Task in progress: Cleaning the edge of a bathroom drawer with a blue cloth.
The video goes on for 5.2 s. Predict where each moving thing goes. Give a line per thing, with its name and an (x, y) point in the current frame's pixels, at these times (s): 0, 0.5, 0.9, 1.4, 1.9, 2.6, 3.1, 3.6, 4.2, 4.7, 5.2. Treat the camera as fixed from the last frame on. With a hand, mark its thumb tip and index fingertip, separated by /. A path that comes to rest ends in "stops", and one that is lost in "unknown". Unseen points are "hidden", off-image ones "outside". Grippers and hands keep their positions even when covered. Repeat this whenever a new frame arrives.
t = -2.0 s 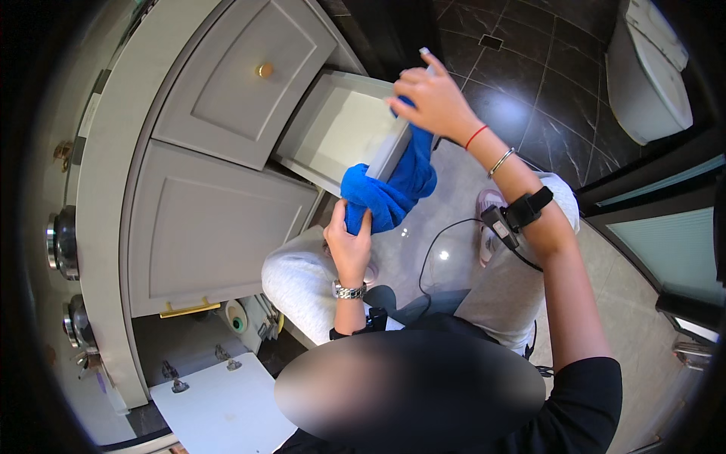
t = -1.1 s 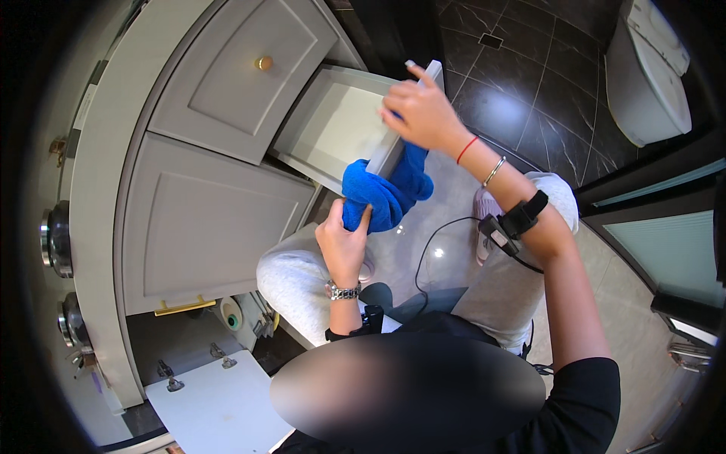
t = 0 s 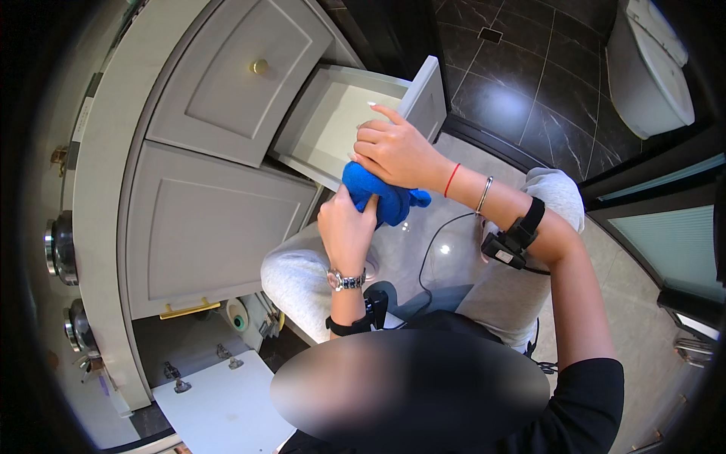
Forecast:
blue cloth: (382, 195) (406, 161) (397, 183) (402, 166) (394, 177) (394, 179) (393, 185) (397, 177) (407, 166) (391, 185) (397, 174)
left hand: (375, 191)/(354, 193) (392, 172)/(376, 163) (387, 176)/(368, 171) (387, 174)/(364, 173) (379, 180)/(355, 180) (380, 180)/(357, 179) (379, 181)/(356, 178) (381, 180)/(358, 176) (383, 180)/(362, 175) (376, 184)/(355, 177) (380, 181)/(358, 181)
right hand: (359, 153)/(367, 148) (399, 76)/(409, 74) (371, 134)/(376, 131) (402, 81)/(409, 74) (385, 100)/(395, 92) (382, 112)/(393, 102) (364, 145)/(373, 136) (390, 95)/(401, 88) (404, 71)/(416, 66) (382, 101)/(399, 97) (382, 94)/(407, 75)

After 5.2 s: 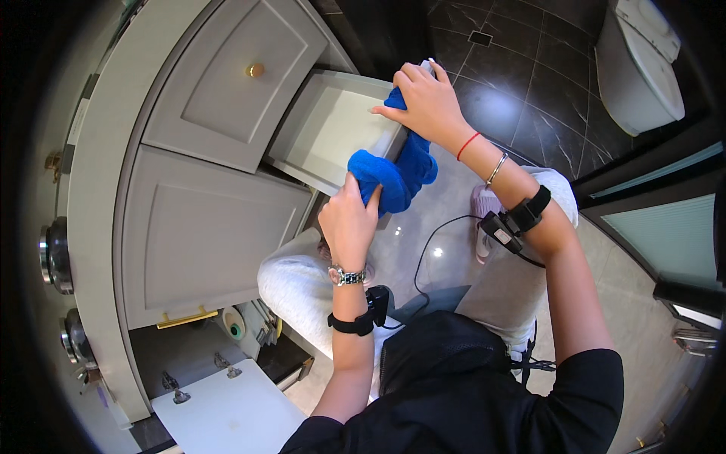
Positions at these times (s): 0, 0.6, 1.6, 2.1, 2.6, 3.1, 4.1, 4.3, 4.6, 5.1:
blue cloth: (396, 176) (420, 167) (406, 176) (403, 170) (402, 172) (385, 183) (401, 178) (398, 182) (377, 191) (407, 169)
left hand: (380, 183)/(357, 183) (383, 183)/(360, 183) (378, 183)/(357, 181) (376, 182)/(354, 178) (375, 183)/(352, 184) (354, 201)/(344, 195) (377, 199)/(358, 191) (380, 199)/(362, 189) (380, 200)/(366, 191) (387, 202)/(374, 190)
right hand: (381, 96)/(406, 77) (428, 58)/(446, 54) (444, 69)/(437, 74) (438, 42)/(423, 52) (448, 75)/(439, 82) (443, 96)/(444, 102) (391, 79)/(404, 80) (386, 103)/(404, 102) (352, 166)/(371, 162) (390, 77)/(417, 76)

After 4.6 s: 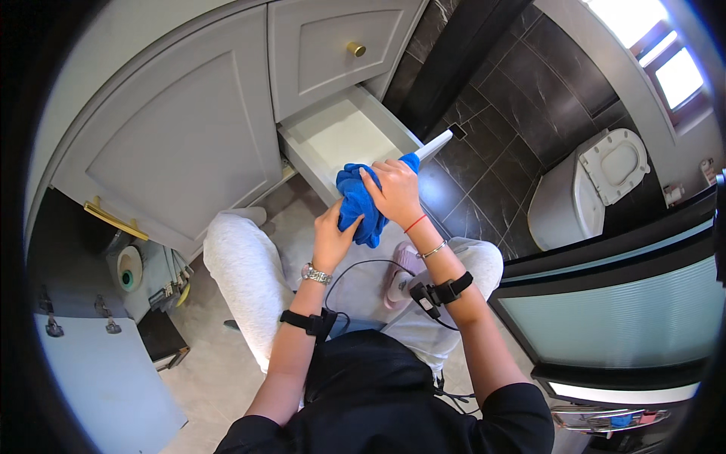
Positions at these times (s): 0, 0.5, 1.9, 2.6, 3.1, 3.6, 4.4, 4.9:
blue cloth: (363, 202) (386, 198) (373, 205) (382, 201) (357, 205) (381, 204) (380, 206) (359, 210)
right hand: (362, 171)/(372, 177) (412, 125)/(425, 136) (382, 151)/(394, 162) (410, 128)/(417, 142) (359, 168)/(367, 180) (415, 126)/(419, 142) (416, 127)/(418, 140) (352, 172)/(367, 186)

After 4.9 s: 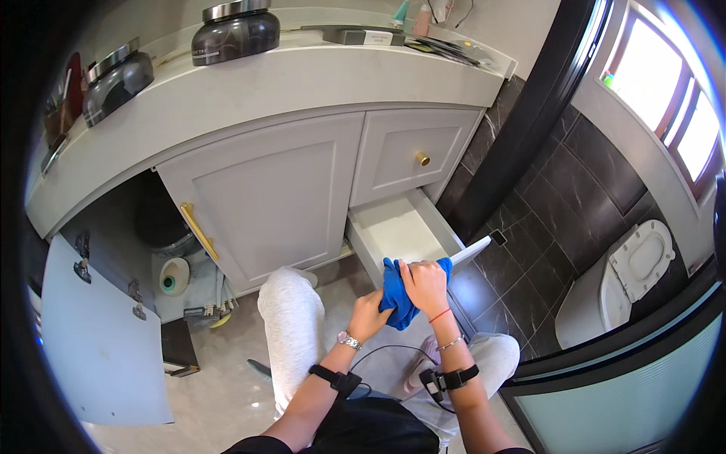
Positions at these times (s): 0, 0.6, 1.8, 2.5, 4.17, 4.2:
blue cloth: (400, 295) (408, 297) (417, 297) (393, 292) (417, 287) (413, 286)
left hand: (392, 305)/(389, 289) (386, 302)/(382, 292) (380, 312)/(374, 300) (374, 303)/(360, 273) (394, 286)/(394, 271) (392, 285)/(392, 270)
right hand: (401, 261)/(411, 275) (443, 242)/(446, 253) (487, 252)/(469, 244) (397, 273)/(401, 273) (471, 249)/(484, 241) (467, 250)/(480, 243)

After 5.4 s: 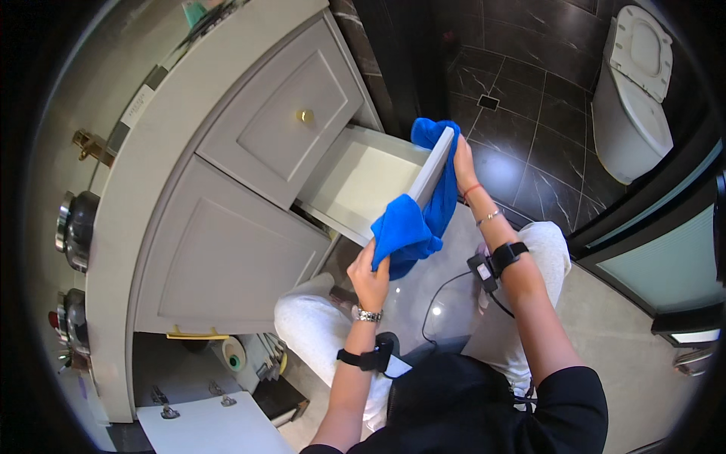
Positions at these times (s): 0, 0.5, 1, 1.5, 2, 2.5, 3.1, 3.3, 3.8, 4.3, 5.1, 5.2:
blue cloth: (414, 225) (410, 229) (399, 234) (408, 237) (435, 203) (418, 217) (414, 222) (409, 231) (415, 233) (407, 237) (404, 242) (393, 246)
left hand: (383, 251)/(374, 235) (383, 251)/(373, 238) (376, 250)/(367, 235) (383, 241)/(374, 230) (385, 244)/(377, 231) (381, 250)/(371, 238) (381, 254)/(372, 239) (376, 254)/(368, 240) (377, 252)/(371, 240) (375, 252)/(368, 243) (374, 249)/(367, 238) (368, 250)/(362, 239)
right hand: (458, 132)/(440, 133) (459, 133)/(439, 138) (448, 158)/(437, 163) (432, 201)/(409, 216) (454, 133)/(461, 141) (376, 213)/(388, 211) (392, 189)/(409, 190) (379, 212)/(394, 211) (412, 155)/(420, 161) (383, 207)/(397, 205) (442, 172)/(446, 168) (437, 180)/(428, 186)

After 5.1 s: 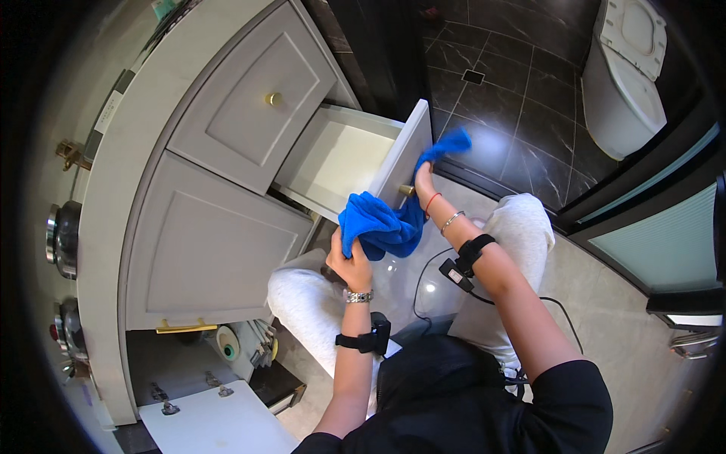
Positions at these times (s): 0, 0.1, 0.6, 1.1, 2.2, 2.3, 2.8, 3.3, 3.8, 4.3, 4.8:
blue cloth: (386, 222) (375, 227) (372, 215) (374, 226) (388, 219) (382, 220) (396, 203) (406, 203) (367, 218) (401, 193) (377, 227)
left hand: (352, 232)/(345, 220) (346, 232)/(340, 222) (337, 234)/(330, 225) (346, 234)/(340, 224) (363, 234)/(354, 221) (361, 234)/(353, 221) (364, 229)/(355, 217) (348, 227)/(360, 224) (380, 234)/(358, 214) (380, 230)/(365, 217) (381, 235)/(361, 223)
right hand: (423, 148)/(427, 144) (418, 157)/(410, 164) (388, 146)/(390, 137) (409, 182)/(388, 195) (396, 214)/(377, 220) (389, 225)/(370, 229) (414, 181)/(392, 185) (467, 122)/(438, 122) (365, 185)/(362, 179) (400, 99)/(408, 98) (352, 190)/(366, 192)

